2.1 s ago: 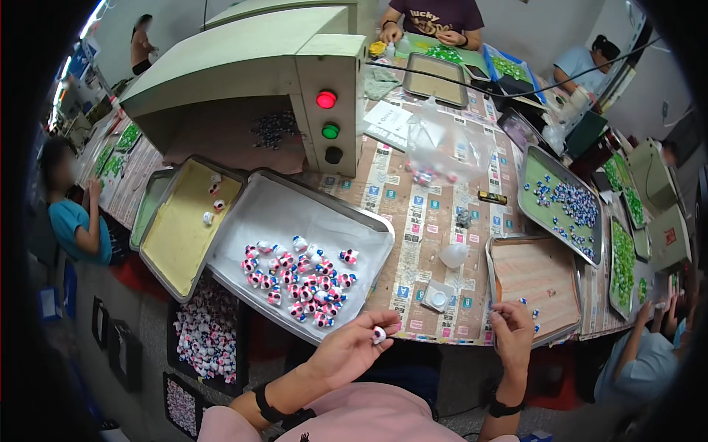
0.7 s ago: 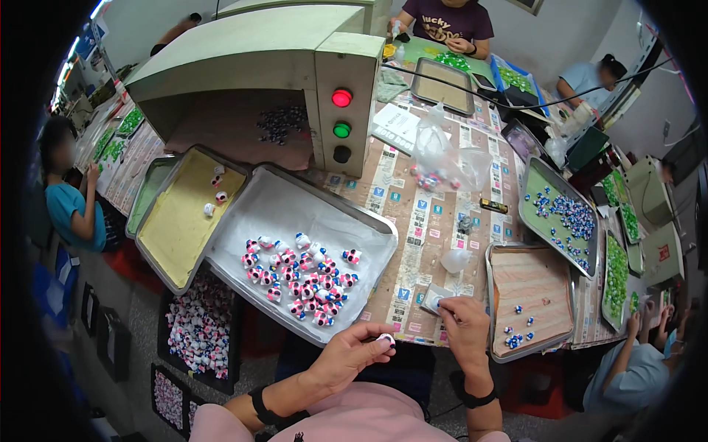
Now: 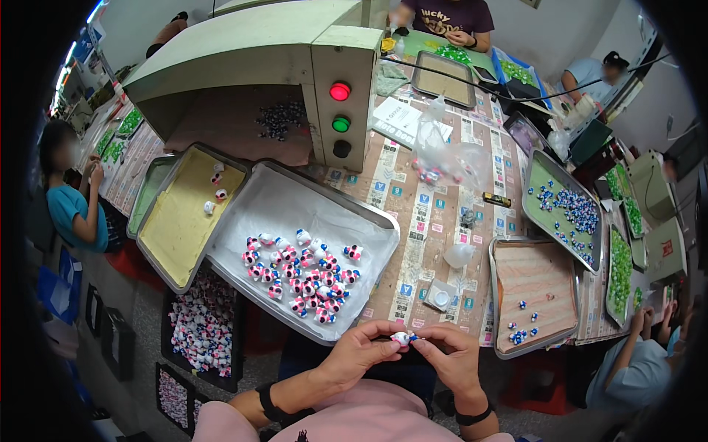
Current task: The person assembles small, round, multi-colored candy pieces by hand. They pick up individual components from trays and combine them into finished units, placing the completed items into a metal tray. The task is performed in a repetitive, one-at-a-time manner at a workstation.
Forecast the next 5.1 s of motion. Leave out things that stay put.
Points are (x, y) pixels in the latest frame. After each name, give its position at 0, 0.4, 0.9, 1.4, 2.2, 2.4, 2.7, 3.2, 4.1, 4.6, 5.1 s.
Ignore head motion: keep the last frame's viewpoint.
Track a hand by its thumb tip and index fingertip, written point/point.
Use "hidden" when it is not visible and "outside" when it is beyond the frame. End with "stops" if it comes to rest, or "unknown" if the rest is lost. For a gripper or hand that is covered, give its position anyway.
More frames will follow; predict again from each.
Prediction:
white and pink round candy piece: (218, 167) (218, 167) (218, 167) (218, 167) (219, 190) (219, 196) (220, 206) (370, 315) (390, 328) stops
white and pink round candy piece: (217, 178) (217, 178) (217, 178) (217, 178) (213, 201) (212, 207) (211, 217) (356, 326) (375, 340) (371, 341) hidden
white and pink round candy piece: (220, 194) (220, 194) (220, 194) (220, 194) (216, 215) (215, 220) (213, 228) (346, 339) (364, 349) stops
white and pink round candy piece: (209, 207) (209, 207) (209, 207) hidden hidden hidden (214, 239) (337, 350) (362, 361) (355, 360) (353, 362)
small blue candy piece: hidden hidden hidden hidden hidden hidden hidden hidden (470, 325) (451, 321) (448, 311)
left hand: (396, 344)/(402, 329) (396, 350)/(403, 334) (330, 290)/(327, 272) (223, 201)/(212, 177) (230, 189)/(227, 184) (210, 173)/(210, 175) (205, 202)/(219, 188) (353, 300)/(375, 301) (382, 316)/(401, 323) (384, 328)/(386, 329) (382, 331)/(396, 327)
right hand: (417, 343)/(418, 331) (412, 350)/(413, 339) (412, 344)/(412, 331) (423, 346)/(422, 337) (428, 349)/(429, 338) (436, 346)/(437, 337) (503, 331)/(505, 323) (532, 330)/(537, 322) (467, 332)/(468, 321) (450, 326)/(451, 316) (452, 316)/(453, 308)

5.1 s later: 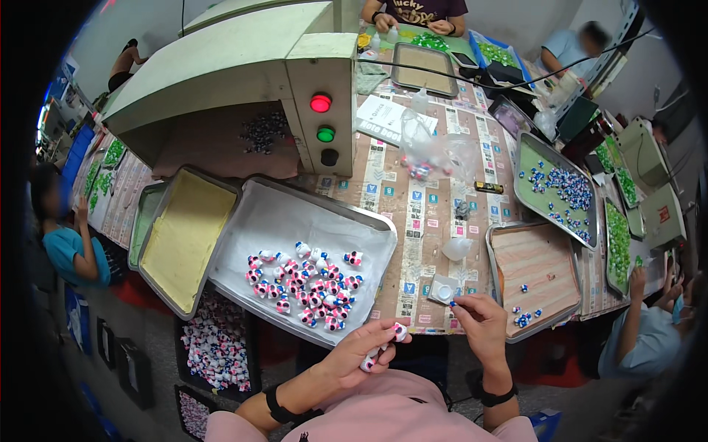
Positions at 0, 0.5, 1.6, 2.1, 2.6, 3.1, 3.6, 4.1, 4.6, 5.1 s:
white and pink round candy piece: (399, 331) (404, 337) (410, 339) (407, 340) (303, 289) hidden hidden hidden hidden hidden
white and pink round candy piece: hidden hidden (385, 340) (381, 340) (370, 331) (358, 322) (397, 334) (403, 335) stops
white and pink round candy piece: (373, 354) hidden hidden hidden hidden (346, 342) (374, 349) (381, 350) hidden hidden
white and pink round candy piece: (367, 364) (372, 366) hidden hidden hidden (339, 356) (369, 361) (375, 362) stops
small blue candy piece: (452, 304) hidden (417, 339) (414, 340) hidden hidden hidden hidden hidden hidden
small blue candy piece: hidden hidden hidden hidden (523, 289) (496, 304) (453, 324) (450, 326) (461, 308) (447, 317)
left hand: (392, 331)/(404, 325) (398, 337)/(409, 331) (404, 344)/(410, 331) (402, 347)/(405, 333) (304, 294)/(298, 281) (360, 332)/(377, 305) (389, 331)/(406, 321) (393, 335)/(410, 321) stops
right hand: (457, 308)/(457, 300) (453, 297)/(453, 292) (422, 343)/(421, 331) (421, 345)/(420, 333) (522, 294)/(526, 284) (490, 307)/(492, 299) (458, 329)/(456, 315) (456, 331)/(451, 320) (461, 314)/(460, 305) (450, 295)/(450, 289)

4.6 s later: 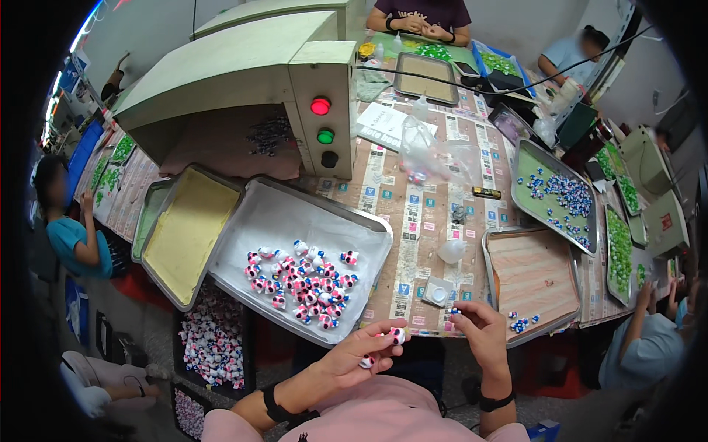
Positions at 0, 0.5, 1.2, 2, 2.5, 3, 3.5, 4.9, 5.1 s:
white and pink round candy piece: (397, 336) (397, 334) (404, 332) (403, 341) (305, 285) hidden hidden hidden hidden
white and pink round candy piece: hidden hidden (382, 335) (378, 342) (283, 292) (334, 306) (384, 326) (402, 336) (401, 338)
white and pink round candy piece: (367, 362) (367, 361) (370, 360) hidden hidden (316, 335) (360, 355) hidden hidden
small blue candy piece: (455, 311) (440, 319) (417, 331) (410, 342) hidden hidden hidden hidden hidden
small blue candy piece: hidden hidden hidden hidden hidden (495, 312) (456, 310) (411, 336) (410, 338)
left hand: (388, 335)/(404, 323) (388, 334)/(403, 324) (394, 335)/(405, 324) (399, 343)/(403, 334) (308, 294)/(305, 280) (327, 302)/(346, 285) (381, 325)/(394, 314) (396, 341)/(403, 326) (396, 342)/(402, 329)
right hand: (455, 317)/(454, 308) (445, 298)/(445, 292) (420, 338)/(422, 325) (413, 347)/(413, 336) (518, 317)/(520, 308) (494, 317)/(497, 308) (456, 316)/(457, 305) (417, 342)/(416, 331) (416, 344)/(415, 334)

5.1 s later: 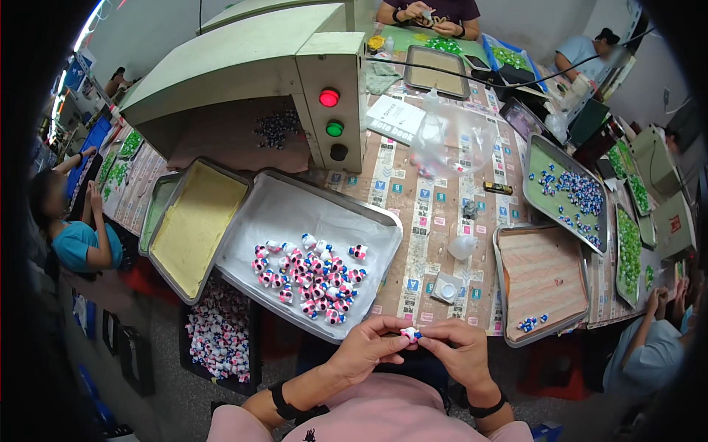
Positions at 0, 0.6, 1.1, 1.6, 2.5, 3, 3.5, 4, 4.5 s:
white and pink round candy piece: (408, 335) (373, 312) (275, 257) hidden hidden hidden hidden hidden hidden
white and pink round candy piece: hidden hidden hidden (384, 325) (401, 329) (408, 327) (413, 331) (411, 339) hidden
small blue candy piece: (417, 335) (385, 314) hidden hidden hidden hidden hidden hidden hidden
small blue candy piece: hidden hidden (541, 320) (512, 307) (468, 306) (441, 304) (422, 330) (419, 340) hidden
left hand: (403, 339)/(409, 326) (368, 317)/(368, 303) (286, 263)/(285, 253) (381, 326)/(392, 309) (394, 331)/(408, 320) (399, 329)/(409, 319) (407, 333)/(413, 322) (408, 342)/(412, 331) (349, 295)/(348, 283)
right hand: (423, 341)/(422, 331) (451, 330)/(455, 316) (540, 323)/(544, 316) (513, 314)/(511, 301) (452, 297)/(453, 290) (445, 311)/(445, 301) (427, 337)/(427, 325) (423, 345)/(425, 335) (432, 342)/(433, 328)

